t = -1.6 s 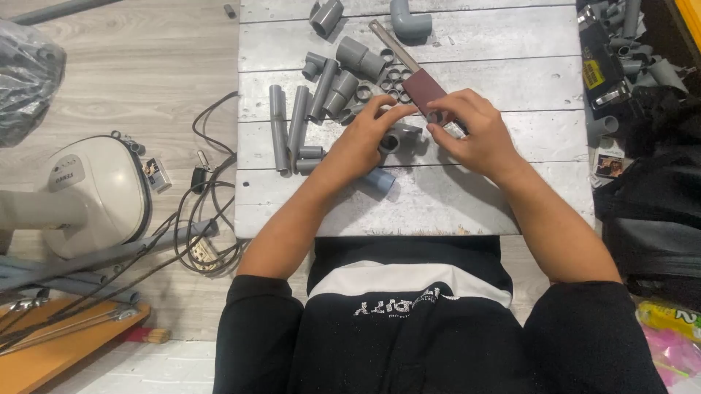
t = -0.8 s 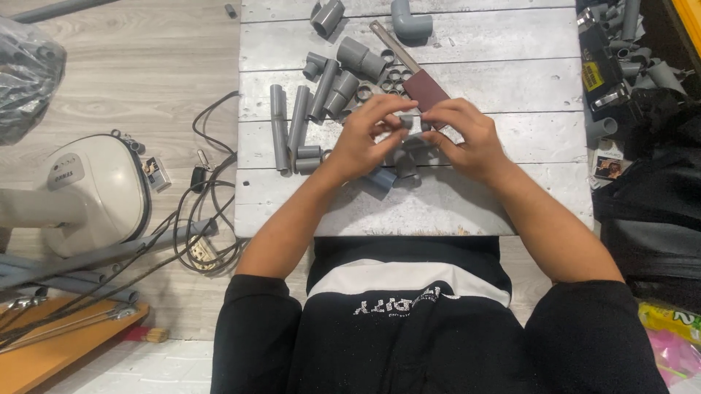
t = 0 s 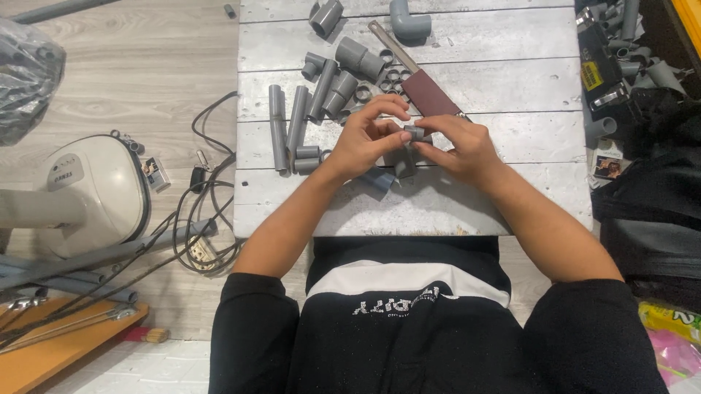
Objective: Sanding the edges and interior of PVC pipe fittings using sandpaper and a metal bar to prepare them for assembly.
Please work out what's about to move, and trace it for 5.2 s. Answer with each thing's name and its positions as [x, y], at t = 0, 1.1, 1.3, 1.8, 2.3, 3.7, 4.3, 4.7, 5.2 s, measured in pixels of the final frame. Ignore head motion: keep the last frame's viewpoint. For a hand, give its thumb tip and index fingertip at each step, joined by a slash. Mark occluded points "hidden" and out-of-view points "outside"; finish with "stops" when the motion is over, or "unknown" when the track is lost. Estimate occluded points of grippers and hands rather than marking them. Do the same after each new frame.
gray PVC elbow fitting: [404, 160] [404, 160] [404, 160] [410, 148] [408, 142] [396, 134] [394, 130] [393, 129] [391, 125]
small gray PVC ring: [415, 134] [415, 134] [428, 122] [436, 109] [444, 105] [433, 126] [430, 124] [433, 121] [427, 127]
left hand: [409, 134]/[409, 114] [412, 140]/[412, 121] [402, 124]/[402, 114] [414, 172]/[419, 137] [408, 175]/[421, 142] [405, 165]/[412, 108] [403, 163]/[412, 116] [394, 152]/[410, 118] [388, 146]/[406, 110]
right hand: [415, 142]/[416, 124] [413, 142]/[414, 126] [424, 130]/[430, 114] [432, 115]/[437, 104] [438, 110]/[447, 98] [430, 131]/[433, 115] [425, 130]/[427, 115] [429, 128]/[433, 113] [425, 135]/[428, 121]

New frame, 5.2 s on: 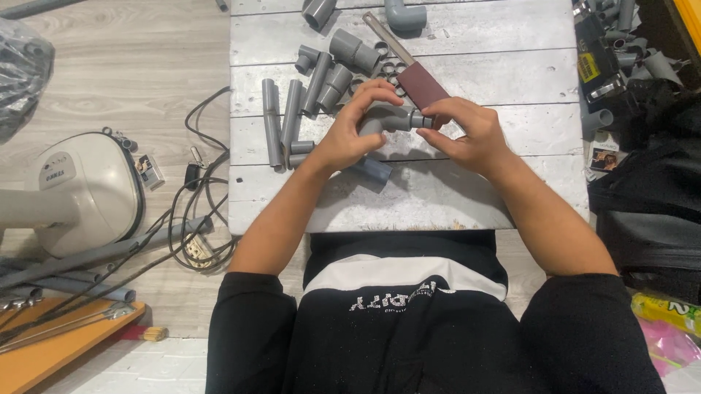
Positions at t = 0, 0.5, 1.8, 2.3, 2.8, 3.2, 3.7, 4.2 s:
gray PVC elbow fitting: [386, 118] [387, 119] [387, 119] [402, 142] [386, 119] [396, 131] [378, 100] [381, 97]
small gray PVC ring: [423, 120] [420, 120] [416, 124] [417, 123] [418, 123] [419, 132] [433, 106] hidden
left hand: [383, 141]/[401, 103] [385, 141]/[401, 102] [385, 142]/[402, 103] [399, 165]/[425, 134] [380, 136]/[398, 105] [391, 147]/[413, 123] [379, 116]/[381, 78] [371, 113]/[380, 73]
right hand: [420, 128]/[423, 114] [416, 126]/[416, 113] [408, 154]/[418, 143] [403, 177]/[411, 172] [411, 148]/[412, 143] [408, 159]/[417, 149] [414, 131]/[416, 121] [450, 95]/[453, 101]

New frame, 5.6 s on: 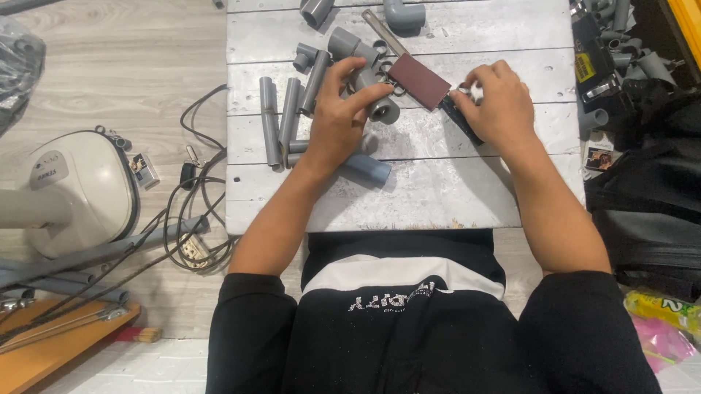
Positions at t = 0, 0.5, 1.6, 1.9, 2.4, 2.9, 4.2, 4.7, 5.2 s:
gray PVC elbow fitting: [375, 96] [378, 92] [362, 68] [357, 73] [379, 80] [377, 73] [370, 69] [372, 57] [388, 77]
metal saw blade with black handle: [411, 63] [419, 61] [364, 86] [361, 88] [354, 89] [369, 64] [422, 39] [367, 74] [359, 90]
short gray PVC sleeve: hidden hidden hidden [390, 70] [417, 67] [464, 53] [414, 46] stops
left hand: [375, 98]/[389, 89] [378, 103]/[374, 68] [347, 89]/[358, 113] [330, 68]/[358, 108] [354, 83]/[380, 90] [368, 90]/[368, 78] [370, 90]/[378, 76] [355, 81]/[378, 88] [364, 85]/[393, 105]
right hand: [454, 93]/[467, 89] [458, 105]/[465, 96] [426, 110]/[443, 112] [432, 103]/[448, 108] [429, 112]/[429, 112] [442, 106]/[435, 103] [449, 79]/[435, 68] [437, 97]/[434, 87] [419, 110]/[432, 103]

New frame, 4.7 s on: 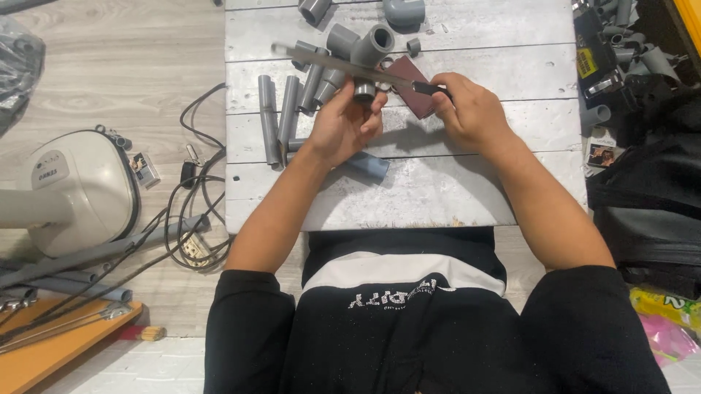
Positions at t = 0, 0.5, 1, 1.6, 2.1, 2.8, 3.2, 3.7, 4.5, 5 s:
gray PVC elbow fitting: [370, 55] [386, 75] [392, 81] [370, 65] [406, 91] [373, 68] [380, 54] [398, 5] [387, 32] [373, 36]
metal saw blade with black handle: [365, 72] [357, 88] [348, 97] [361, 84] [345, 98] [356, 85] [367, 74] [392, 16] [382, 36] [367, 48]
blue-gray pipe piece: [365, 164] [365, 164] [366, 173] [368, 174] [379, 181] stops
left hand: [354, 79]/[377, 86] [362, 83]/[392, 103] [368, 81]/[389, 105] [352, 80]/[366, 95] [392, 96]/[397, 119] [360, 83]/[367, 112] [368, 80]/[381, 78] [392, 36]/[398, 24] [392, 75]/[387, 58] [380, 80]/[370, 70]
right hand: [436, 94]/[434, 84] [418, 108]/[432, 101] [419, 110]/[431, 107] [424, 106]/[444, 96] [408, 117]/[424, 114] [419, 115]/[436, 109] [430, 103]/[438, 105] [450, 75]/[455, 95] [428, 82]/[436, 87] [432, 84]/[444, 84]

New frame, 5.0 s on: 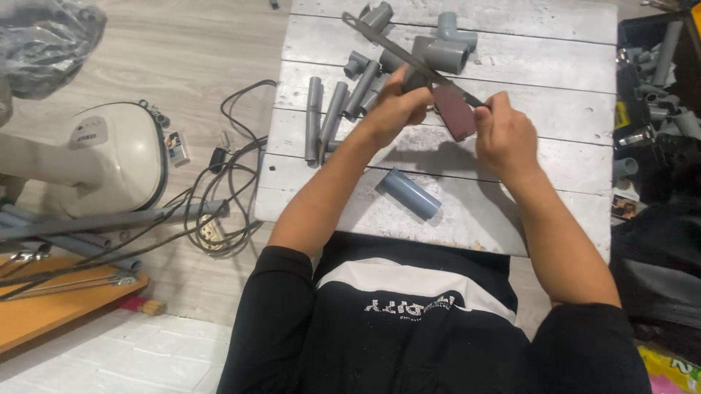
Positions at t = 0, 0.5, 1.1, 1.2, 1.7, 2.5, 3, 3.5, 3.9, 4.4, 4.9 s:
gray PVC elbow fitting: [435, 57] [463, 89] [453, 85] [455, 87] [436, 65] [442, 65] [458, 86] [452, 79] [466, 90] [456, 85] [432, 61]
metal saw blade with black handle: [422, 68] [417, 74] [408, 79] [403, 82] [414, 71] [407, 65] [421, 71] [418, 81] [432, 90] [417, 82] [419, 80]
left hand: [432, 98]/[425, 87] [457, 122]/[461, 131] [460, 116]/[458, 96] [456, 121]/[457, 99] [446, 99]/[443, 95] [450, 102]/[443, 74] [452, 121]/[448, 103] [446, 109]/[449, 108] [450, 119]/[455, 105] [448, 117]/[448, 102] [441, 91]/[436, 82]
right hand: [479, 110]/[488, 113] [467, 118]/[485, 100] [463, 119]/[476, 110] [467, 119]/[483, 115] [474, 113]/[481, 116] [473, 112]/[476, 112] [463, 122]/[456, 114] [470, 118]/[474, 113] [465, 125]/[461, 131] [466, 120]/[469, 104] [477, 110]/[483, 109]

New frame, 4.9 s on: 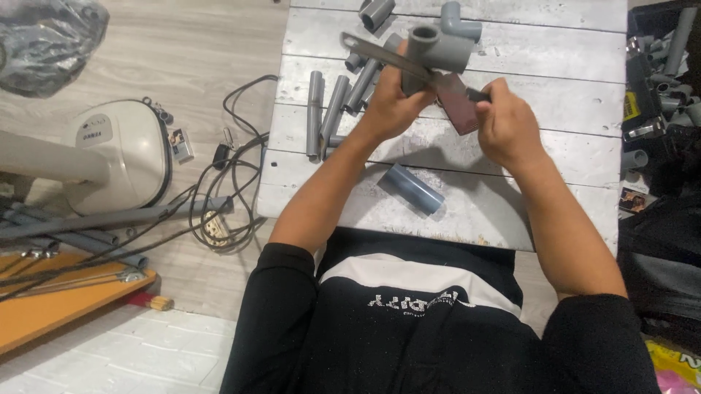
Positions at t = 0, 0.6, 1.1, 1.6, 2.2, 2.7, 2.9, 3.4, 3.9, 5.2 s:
gray PVC elbow fitting: [433, 53] [429, 53] [436, 56] [428, 49] [426, 49] [442, 64] [444, 66] [439, 58] [435, 55] [444, 85]
metal saw blade with black handle: [419, 72] [412, 68] [418, 69] [416, 62] [416, 68] [414, 77] [413, 76] [414, 68] [420, 72] [422, 103]
left hand: [442, 83]/[436, 74] [441, 87]/[435, 78] [447, 87]/[441, 84] [442, 80]/[435, 69] [434, 88]/[424, 88] [449, 104]/[441, 104] [450, 99]/[443, 102] [452, 87]/[444, 98] [449, 83]/[445, 88] [442, 120]/[431, 115]
right hand: [479, 102]/[486, 101] [477, 104]/[481, 104] [477, 106]/[483, 112] [470, 107]/[480, 113] [470, 105]/[479, 106] [470, 107]/[475, 106] [471, 108]/[478, 106] [472, 106]/[479, 107] [476, 103]/[483, 103] [472, 122]/[489, 108]

